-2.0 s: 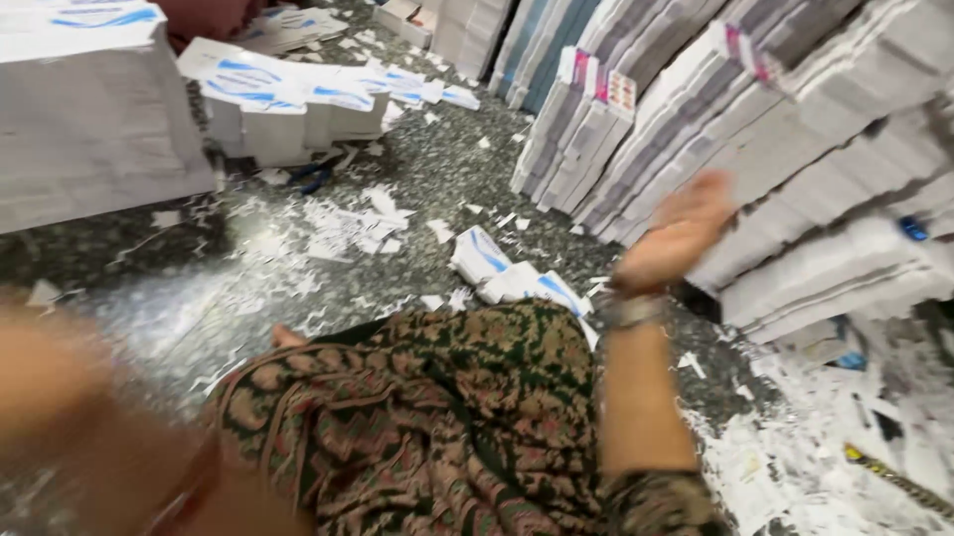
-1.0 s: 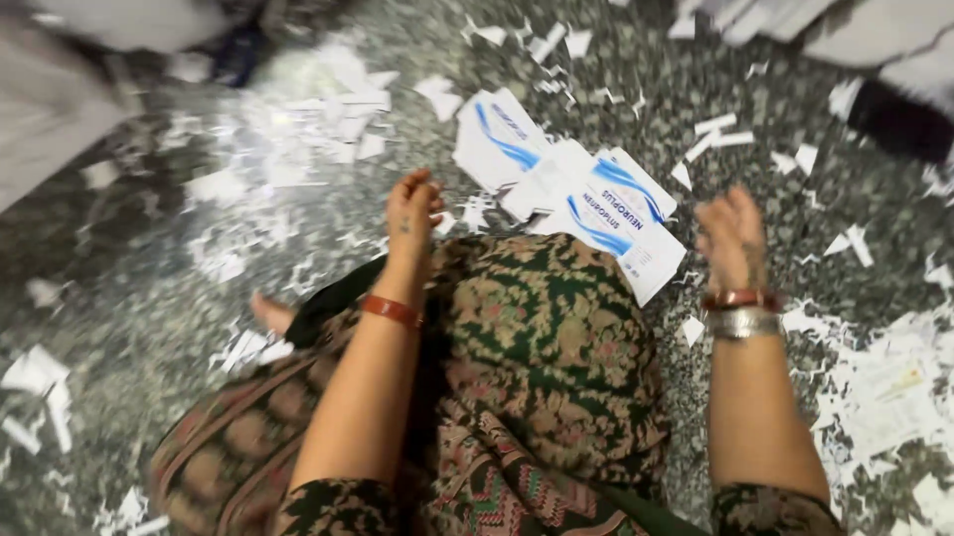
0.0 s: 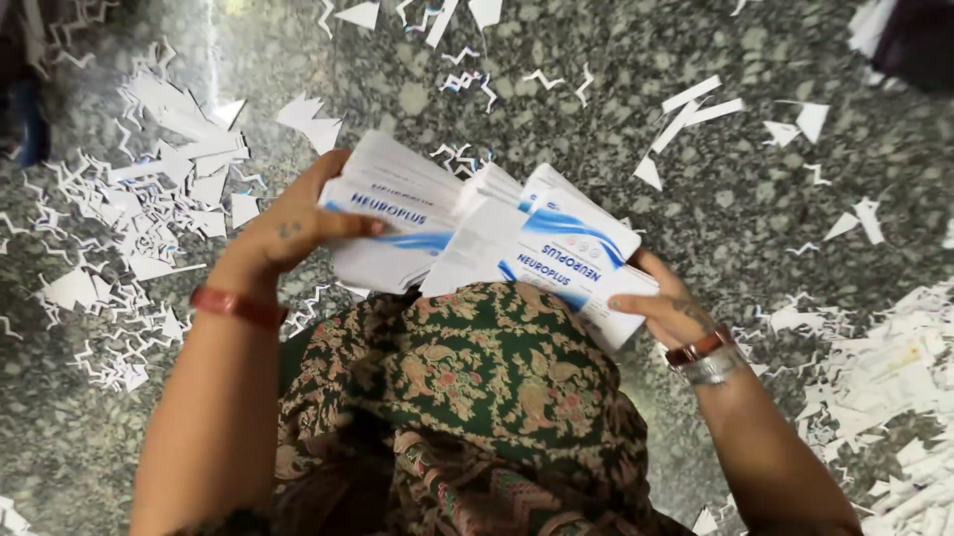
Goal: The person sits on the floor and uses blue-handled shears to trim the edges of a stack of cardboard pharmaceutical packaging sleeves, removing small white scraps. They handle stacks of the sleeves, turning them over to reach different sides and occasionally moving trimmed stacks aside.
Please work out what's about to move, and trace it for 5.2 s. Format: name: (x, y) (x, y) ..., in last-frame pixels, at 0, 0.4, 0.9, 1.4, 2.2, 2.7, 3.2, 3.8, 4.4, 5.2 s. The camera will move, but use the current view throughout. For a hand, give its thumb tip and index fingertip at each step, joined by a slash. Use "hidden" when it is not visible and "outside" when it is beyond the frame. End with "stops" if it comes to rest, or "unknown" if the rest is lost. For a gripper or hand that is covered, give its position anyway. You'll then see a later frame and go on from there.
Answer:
stack of white and blue Neuroplus sleeves: (492, 238) (305, 272) (233, 321) (217, 345) (248, 313) outside outside outside outside (488, 520)
left hand: (383, 235)/(370, 164) (275, 298)/(207, 213) (356, 285)/(278, 178) (381, 277)/(302, 200) (361, 261)/(308, 212) (352, 422)/(342, 362) outside/(375, 424) (626, 525)/(620, 377) (730, 535)/(711, 382) (389, 390)/(365, 282)
right hand: (616, 301)/(618, 246) (538, 253)/(550, 156) (510, 234)/(481, 141) (488, 235)/(469, 116) (508, 195)/(497, 102) unknown

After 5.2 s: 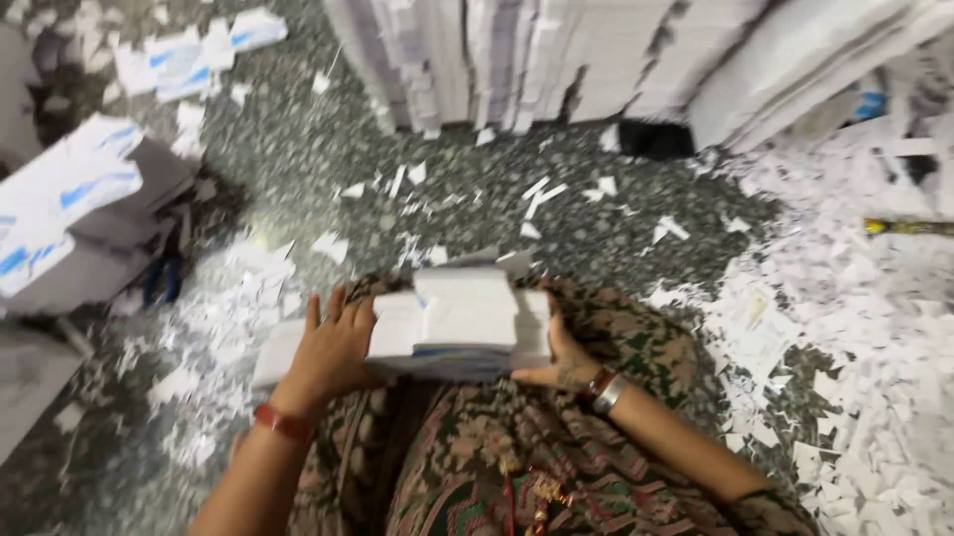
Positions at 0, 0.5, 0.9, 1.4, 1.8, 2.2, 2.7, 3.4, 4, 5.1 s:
stack of white and blue Neuroplus sleeves: (422, 331) (406, 333) (404, 335) (386, 335) (390, 339) (396, 339) (427, 311) (893, 79) hidden (603, 316)
left hand: (386, 380)/(369, 298) (380, 395)/(353, 344) (373, 394)/(345, 323) (355, 391)/(336, 335) (354, 394)/(331, 338) (368, 388)/(347, 316) (384, 351)/(372, 290) (480, 145)/(458, 67) (402, 318)/(402, 300) (484, 254)/(532, 273)
right hand: (516, 373)/(547, 289) (518, 348)/(526, 232) (506, 366)/(505, 265) (494, 351)/(529, 243) (494, 371)/(496, 280) (506, 370)/(527, 282) (522, 330)/(518, 277) (751, 263)/(720, 222) (678, 221)/(660, 194) (713, 446)/(688, 382)

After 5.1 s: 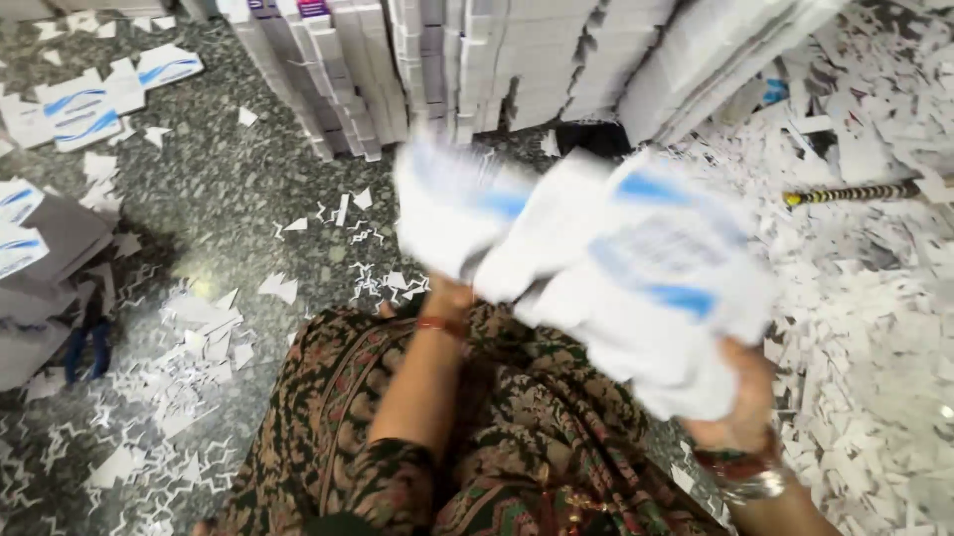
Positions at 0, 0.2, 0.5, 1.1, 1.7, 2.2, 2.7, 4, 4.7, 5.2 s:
stack of white and blue Neuroplus sleeves: (581, 261) (538, 319) (509, 274) (508, 284) (498, 242) (498, 245) (492, 259) (599, 233) (581, 226) (595, 213)
black smartphone: (592, 138) (592, 138) (592, 138) (592, 138) (592, 138) (633, 145) (766, 341) stops
left hand: (459, 230)/(509, 244) (386, 244)/(434, 256) (409, 257)/(408, 201) (481, 320)/(473, 249) (472, 266)/(463, 216) (457, 252)/(463, 219) (461, 264)/(461, 228) (570, 264)/(539, 250) (567, 207)/(531, 214) (560, 221)/(542, 248)
right hand: (704, 347)/(671, 300) (660, 360)/(629, 330) (619, 303)/(619, 266) (583, 318)/(595, 274) (623, 251)/(603, 196) (622, 207)/(616, 159) (660, 323)/(692, 263) (634, 294)/(626, 297) (590, 158)/(605, 161) (657, 173)/(656, 195)

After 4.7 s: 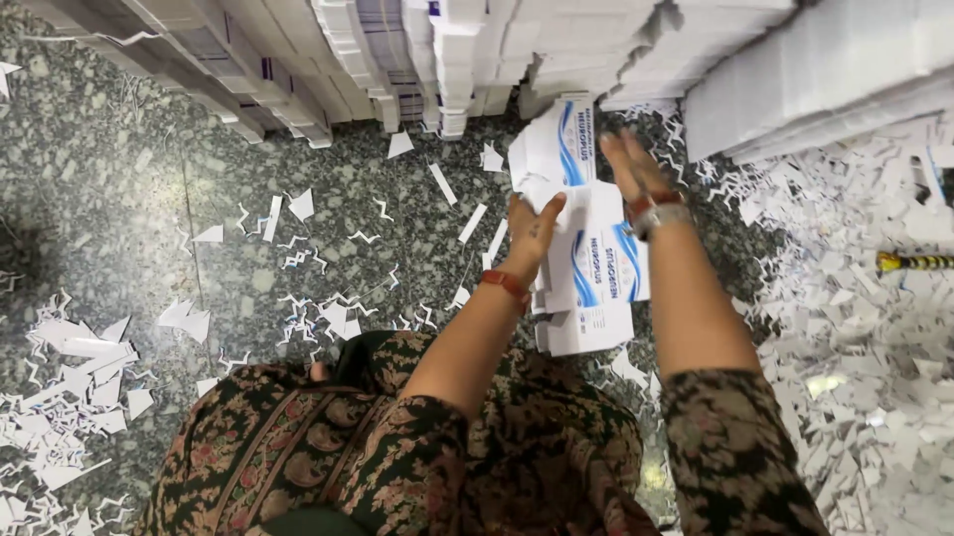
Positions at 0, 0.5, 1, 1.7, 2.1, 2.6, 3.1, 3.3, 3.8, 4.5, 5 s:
stack of white and blue Neuroplus sleeves: (578, 231) (599, 215) (581, 232) (564, 245) stops
stack of white and blue Neuroplus sleeves: hidden hidden hidden hidden outside outside outside outside (292, 287) (294, 269) (339, 299)
left hand: (564, 198)/(518, 191) (552, 227)/(526, 240) (486, 269)/(481, 257) outside outside (27, 420)/(40, 398) outside outside (241, 436)/(267, 423) (312, 343)/(268, 321) (110, 376)/(33, 375)
right hand: (605, 140)/(626, 135) (694, 170)/(684, 188) (654, 233)/(679, 215) (328, 350)/(342, 286) (337, 272)/(343, 211) (117, 376)/(142, 358) outside outside (298, 337)/(299, 320) (353, 310)/(362, 252) (298, 294)/(251, 240)

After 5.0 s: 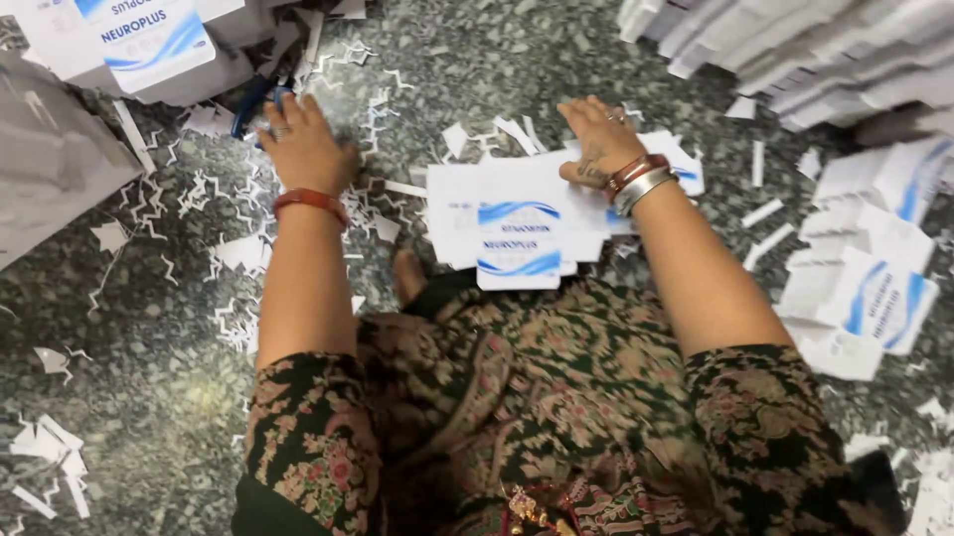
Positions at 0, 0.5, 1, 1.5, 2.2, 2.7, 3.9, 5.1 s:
stack of white and blue Neuroplus sleeves: (555, 208) (556, 232) (550, 270) (554, 221) (561, 226) (535, 217) (544, 232) (556, 212)
blue-handled shears: (261, 104) (381, 122) (435, 144) (435, 144) (435, 144) (435, 144) (435, 144) (713, 296)
left hand: (354, 139)/(305, 93) (380, 152)/(369, 97) (512, 232)/(510, 223) (514, 226)/(527, 182) (515, 213)/(525, 189) (471, 181)/(422, 164) (483, 215)/(487, 188) (489, 184)/(496, 162)
right hand: (569, 175)/(565, 109) (576, 224)/(563, 176) (570, 270)/(573, 214) (577, 260)/(589, 188) (713, 185)/(876, 134) (538, 252)/(557, 188) (498, 190)/(505, 151) (717, 277)/(728, 248)

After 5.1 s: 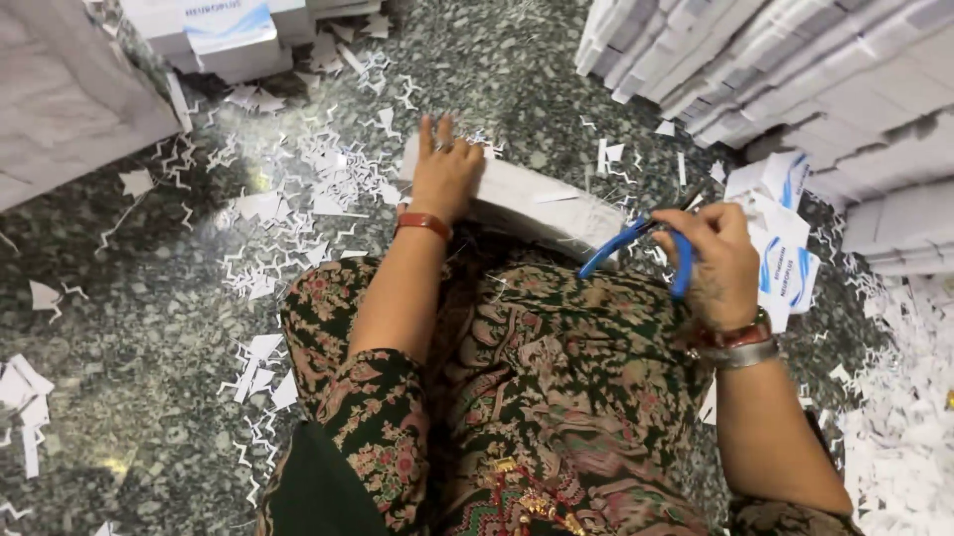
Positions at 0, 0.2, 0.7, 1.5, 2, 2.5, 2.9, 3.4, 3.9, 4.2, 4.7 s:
stack of white and blue Neuroplus sleeves: (522, 201) (523, 197) (523, 194) (491, 199) (500, 182) (507, 189) (520, 197) (518, 193) (517, 194) (523, 192) (519, 201)
blue-handled shears: (656, 238) (665, 248) (683, 158) (492, 165) (509, 155) (561, 205) (581, 296) (562, 196) (544, 214) (522, 254) (567, 186)
left hand: (468, 167)/(475, 149) (460, 179)/(474, 153) (467, 176)/(476, 149) (467, 173)/(475, 152) (430, 181)/(443, 147) (433, 185)/(448, 151) (440, 177)/(451, 151) (440, 178)/(452, 153) (446, 173)/(455, 152) (445, 173)/(456, 152) (457, 171)/(457, 158)
right hand: (657, 235)/(666, 211) (666, 241)/(662, 215) (683, 212)/(711, 155) (508, 218)/(499, 164) (514, 218)/(513, 158) (594, 239)/(562, 211) (605, 337)/(587, 338) (585, 221)/(568, 193) (549, 280)/(531, 268) (558, 287)/(526, 267) (599, 219)/(575, 188)

